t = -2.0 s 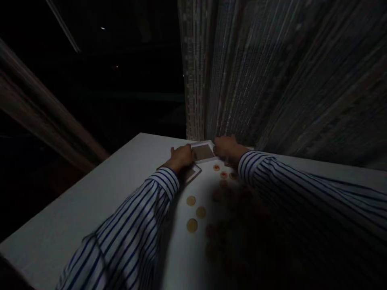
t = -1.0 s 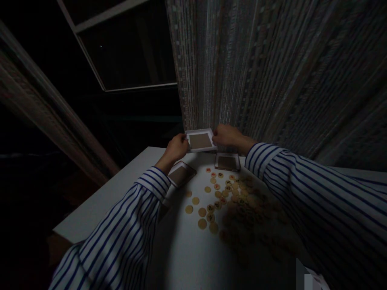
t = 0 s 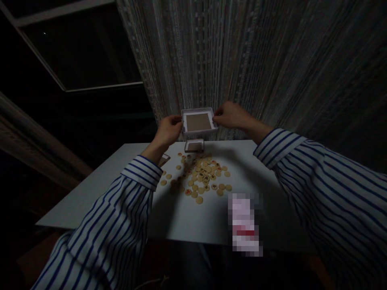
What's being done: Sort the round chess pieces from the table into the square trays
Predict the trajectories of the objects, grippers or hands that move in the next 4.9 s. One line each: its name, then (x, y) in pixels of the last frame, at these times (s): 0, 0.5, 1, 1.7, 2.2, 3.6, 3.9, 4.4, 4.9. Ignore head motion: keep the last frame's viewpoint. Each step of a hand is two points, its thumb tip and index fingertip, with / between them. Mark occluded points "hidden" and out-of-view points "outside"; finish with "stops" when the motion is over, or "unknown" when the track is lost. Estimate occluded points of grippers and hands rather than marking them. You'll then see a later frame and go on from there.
white square tray with brown base: (198, 122) (217, 135) (237, 164) (240, 174) stops
round wooden chess piece: hidden hidden hidden hidden hidden (219, 170) (244, 170) (253, 174) (252, 176)
left hand: (182, 125)/(187, 119) (201, 137)/(208, 133) unknown
right hand: (215, 120)/(214, 120) (233, 133)/(231, 135) (251, 162)/(250, 162) (254, 171)/(254, 171) (225, 175)/(223, 175) (222, 178)/(216, 175) (246, 174)/(240, 170) (258, 177)/(252, 179) (256, 178)/(252, 183)

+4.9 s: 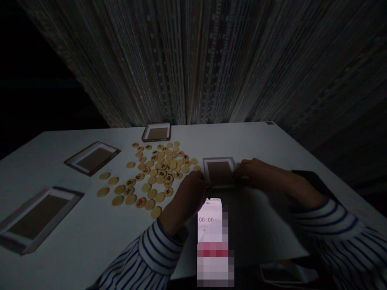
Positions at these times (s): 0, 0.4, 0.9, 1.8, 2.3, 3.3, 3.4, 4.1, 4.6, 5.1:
round wooden chess piece: hidden hidden hidden hidden hidden (168, 191) (168, 191) (168, 191) (202, 186) (226, 172)
left hand: (207, 188)/(207, 195) (209, 188)/(208, 194) (210, 188)/(208, 194) (236, 182)/(236, 188) (239, 183)/(234, 189) (167, 187)/(171, 186) (167, 194)/(168, 193) (168, 195)/(170, 188) (203, 191)/(201, 183) (225, 173)/(228, 172)
right hand: (240, 181)/(236, 186) (242, 180)/(237, 186) (240, 180)/(237, 186) (243, 175)/(233, 171) (243, 175)/(233, 173) (220, 182)/(216, 183) (205, 186)/(202, 189) (200, 189)/(199, 192) (208, 186)/(204, 184) (236, 175)/(227, 173)

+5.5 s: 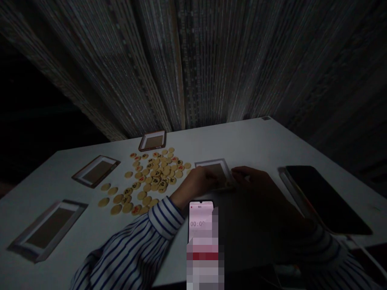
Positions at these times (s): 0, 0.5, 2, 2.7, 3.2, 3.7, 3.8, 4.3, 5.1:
round wooden chess piece: hidden hidden (169, 181) (178, 175) (197, 178) hidden hidden hidden (214, 188)
left hand: (217, 182)/(218, 187) (218, 184)/(220, 188) (169, 183)/(170, 184) (178, 184)/(180, 177) (197, 186)/(197, 179) (198, 184)/(201, 186) (200, 185)/(201, 188) (201, 184)/(202, 188) (209, 187)/(207, 192)
right hand: (235, 175)/(231, 173) (232, 177)/(228, 176) (231, 174)/(228, 169) (210, 176)/(206, 174) (200, 180)/(196, 182) (213, 182)/(207, 184) (213, 183)/(208, 186) (213, 183)/(209, 184) (229, 173)/(227, 169)

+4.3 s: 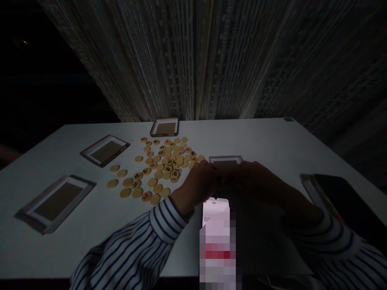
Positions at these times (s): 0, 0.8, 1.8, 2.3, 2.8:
left hand: (218, 179)/(217, 183) (226, 183)/(223, 188) (227, 183)/(225, 189) (226, 183)/(226, 190) (222, 180)/(223, 183)
right hand: (231, 179)/(226, 181) (249, 171)/(245, 167) (250, 172)/(243, 169) (240, 182)/(233, 180) (251, 173)/(245, 167)

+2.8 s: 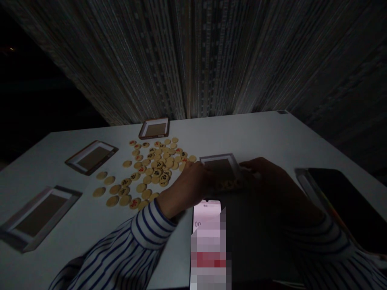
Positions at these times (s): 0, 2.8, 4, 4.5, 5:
round wooden chess piece with red character: hidden hidden (130, 218) (155, 204) hidden
left hand: (212, 182)/(214, 185) (122, 205)/(131, 197) (125, 229)/(136, 215) (155, 217)/(151, 202) (159, 208)/(160, 209)
right hand: (242, 173)/(237, 166) (186, 173)/(184, 173) (183, 189)/(189, 188) (158, 201)/(157, 200) (168, 191)/(170, 190)

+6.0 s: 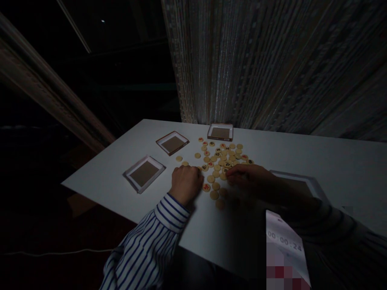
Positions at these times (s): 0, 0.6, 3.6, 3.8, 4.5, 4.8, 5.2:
round wooden chess piece with dark character: (201, 175) (238, 186) hidden hidden hidden hidden hidden
round wooden chess piece with red cross-like character: hidden hidden hidden (250, 171) (262, 172) (261, 178) (207, 199)
left hand: (200, 176)/(196, 178) (238, 193)/(239, 178) (262, 184)/(265, 181) (247, 173)/(250, 172) (258, 182)/(258, 171) (262, 184)/(260, 177) (208, 203)/(210, 197)
right hand: (230, 178)/(226, 179) (254, 184)/(250, 185) (287, 194)/(283, 193) (274, 181)/(273, 179) (270, 174)/(264, 175) (267, 176)/(262, 180) (257, 205)/(254, 206)

